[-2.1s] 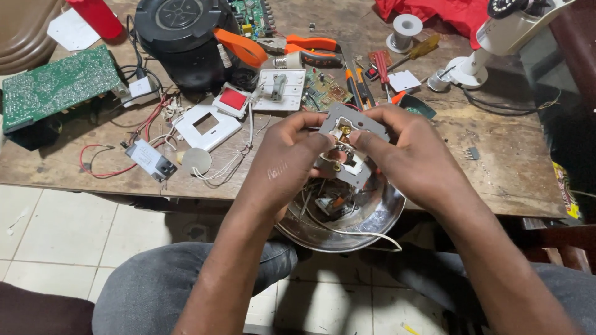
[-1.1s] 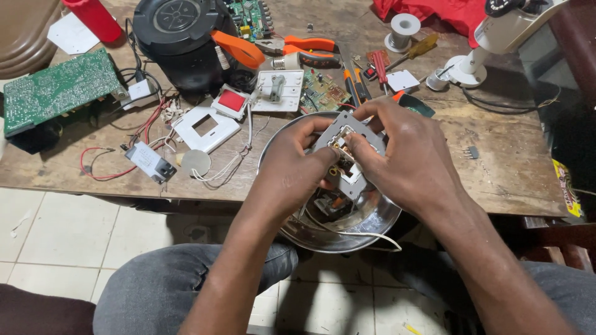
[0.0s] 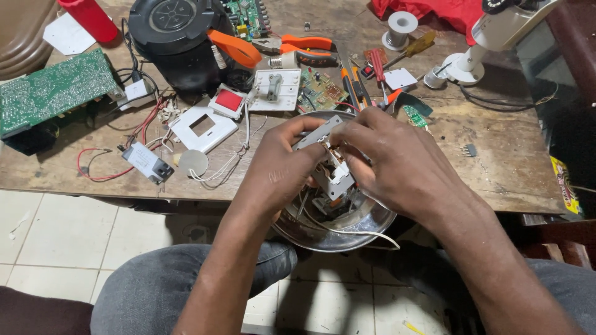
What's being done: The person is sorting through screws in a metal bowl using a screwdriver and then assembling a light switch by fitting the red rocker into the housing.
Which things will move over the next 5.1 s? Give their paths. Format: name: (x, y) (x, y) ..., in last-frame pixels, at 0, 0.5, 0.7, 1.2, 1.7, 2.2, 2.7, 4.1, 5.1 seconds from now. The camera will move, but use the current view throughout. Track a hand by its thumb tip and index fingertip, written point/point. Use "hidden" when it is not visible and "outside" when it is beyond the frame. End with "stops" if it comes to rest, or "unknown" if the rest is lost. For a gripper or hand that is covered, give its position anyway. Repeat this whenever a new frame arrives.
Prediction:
grey switch housing: (331, 158) (327, 160) (326, 163) (323, 150) (318, 143) (316, 138) (329, 153) (333, 137) (346, 135)
red rocker in white frame: (228, 100) (228, 100) (228, 100) (228, 100) (228, 100) (228, 100) (228, 100) (226, 100) (308, 126)
left hand: (323, 148)/(334, 126) (323, 147)/(340, 132) (334, 138)/(339, 133) (330, 135)/(331, 130) (315, 127)/(316, 120) (321, 126)/(313, 117) (317, 135)/(324, 134) (229, 115)/(202, 104) (296, 133)/(283, 120)
right hand: (348, 157)/(333, 142) (344, 156)/(336, 143) (345, 156)/(339, 149) (343, 147)/(328, 134) (345, 141)/(324, 129) (342, 143)/(320, 120) (342, 143)/(337, 110) (343, 135)/(341, 120) (349, 137)/(342, 124)

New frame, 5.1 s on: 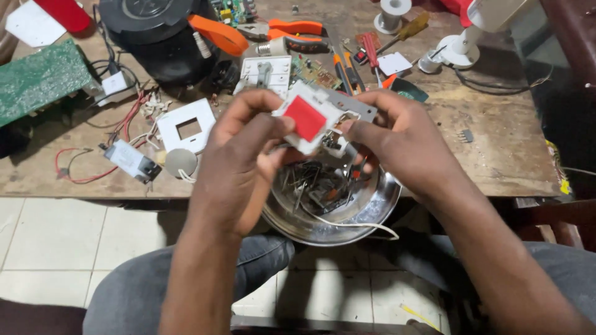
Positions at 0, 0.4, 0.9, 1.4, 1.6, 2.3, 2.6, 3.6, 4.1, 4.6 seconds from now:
grey switch housing: (343, 126) (349, 114) (349, 111) (347, 114) (345, 118) (340, 122) (339, 124) (329, 128) (315, 133) (308, 143)
red rocker in white frame: (305, 118) (324, 143) (323, 135) (322, 139) (298, 124) (302, 133) (301, 141) (302, 133) (299, 160) (336, 131)
left hand: (291, 125)/(277, 111) (331, 136)/(325, 109) (330, 143)/(336, 111) (325, 131)/(329, 112) (312, 125)/(295, 92) (311, 133)/(310, 121) (299, 130)/(306, 121) (294, 97)/(304, 98) (311, 101)/(304, 115) (307, 97)/(289, 76)
right hand: (346, 127)/(339, 113) (357, 123)/(352, 104) (357, 122)/(353, 103) (355, 121)/(352, 102) (356, 124)/(354, 102) (354, 129)/(350, 110) (354, 129)/(349, 110) (342, 149)/(346, 122) (298, 172)/(318, 90) (341, 139)/(336, 101)

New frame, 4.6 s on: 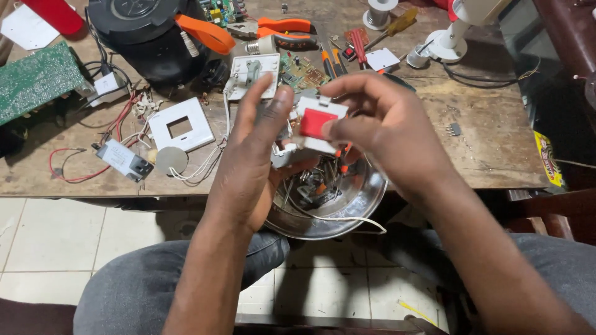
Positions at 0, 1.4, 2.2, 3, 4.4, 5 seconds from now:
grey switch housing: (293, 138) (308, 144) (304, 147) (310, 150) (309, 138) (295, 135)
red rocker in white frame: (319, 125) (313, 145) (313, 146) (320, 148) (320, 139) (305, 138)
left hand: (287, 92)/(275, 73) (264, 93)/(312, 104) (268, 93)/(315, 105) (281, 95)/(323, 113) (337, 143)/(280, 104) (321, 135)/(311, 124)
right hand: (327, 133)/(322, 97) (332, 143)/(308, 108) (315, 175)/(301, 127) (321, 181)/(308, 132) (340, 159)/(306, 120) (306, 167)/(300, 112)

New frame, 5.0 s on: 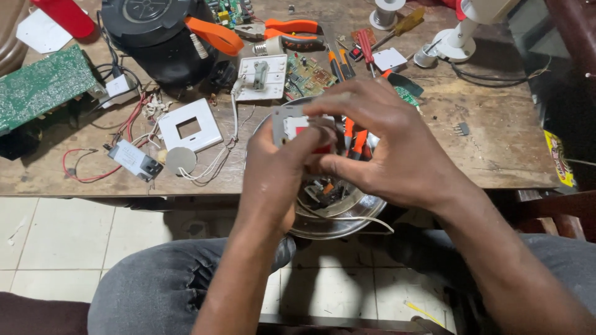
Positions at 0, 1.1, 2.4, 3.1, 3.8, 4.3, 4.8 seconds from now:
grey switch housing: (300, 135) (304, 127) (309, 116) (311, 116) (311, 117) (321, 130) (318, 129)
red rocker in white frame: (309, 138) (303, 130) (306, 119) (312, 124) (312, 125) (322, 136) (320, 135)
left hand: (325, 134)/(315, 124) (322, 124)/(301, 99) (330, 133)/(297, 96) (332, 143)/(300, 102) (333, 140)/(300, 108) (330, 142)/(318, 92) (328, 126)/(320, 109)
right hand: (310, 166)/(305, 112) (324, 142)/(334, 127) (323, 139)/(327, 112) (331, 141)/(344, 123) (330, 140)/(350, 125) (336, 139)/(328, 117) (338, 123)/(329, 102)

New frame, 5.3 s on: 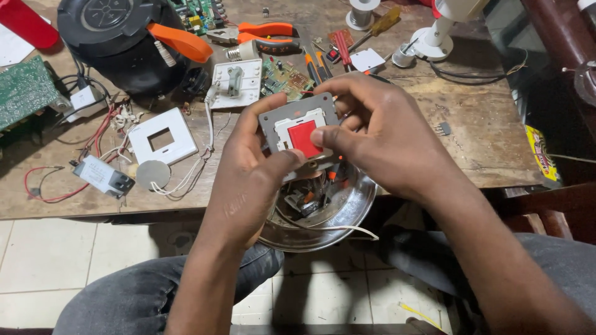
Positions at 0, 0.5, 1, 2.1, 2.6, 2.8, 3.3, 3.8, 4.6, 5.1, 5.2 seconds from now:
grey switch housing: (301, 136) (296, 139) (305, 123) (291, 132) (295, 131) (295, 133) (283, 134) (286, 133) (289, 136) stops
red rocker in white frame: (304, 139) (295, 134) (303, 124) (289, 134) (292, 133) (293, 133) (278, 128) (288, 139) (292, 146) (287, 147) (286, 147)
left hand: (301, 155)/(287, 97) (279, 129)/(272, 104) (259, 99)/(277, 126) (259, 111)/(276, 107) (266, 110)/(281, 116) (268, 110)/(282, 111) (264, 139)/(255, 109) (286, 144)/(272, 94) (292, 124)/(291, 115) (269, 118)/(289, 115) (266, 120)/(282, 110)
right hand: (317, 136)/(314, 97) (301, 196)/(288, 87) (319, 129)/(311, 128) (303, 140)/(302, 124) (309, 132)/(298, 123) (310, 128)/(303, 128) (309, 159)/(290, 116) (309, 133)/(300, 122) (308, 148)/(301, 125) stops

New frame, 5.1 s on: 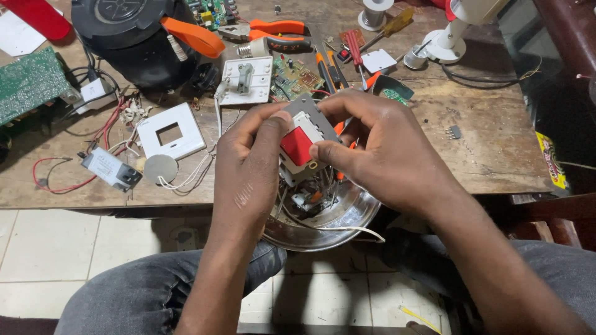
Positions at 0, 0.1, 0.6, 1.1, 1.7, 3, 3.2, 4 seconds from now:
grey switch housing: (304, 138) (303, 138) (299, 140) (319, 144) (298, 131) (302, 139) (305, 139) (310, 146)
red rocker in white frame: (297, 146) (296, 146) (307, 148) (328, 146) (302, 134) (294, 142) (299, 142) (314, 146)
left hand: (281, 116)/(300, 115) (277, 119)/(294, 109) (303, 121)/(301, 122) (319, 154)/(336, 117) (300, 133)/(289, 99) (272, 108)/(291, 131) (277, 116)/(300, 116) (304, 158)/(324, 128)
right hand: (315, 150)/(311, 124) (314, 146)/(313, 123) (331, 132)/(321, 123) (350, 128)/(339, 124) (321, 132)/(326, 130) (307, 140)/(319, 137) (311, 136)/(322, 135) (318, 124)/(322, 122)

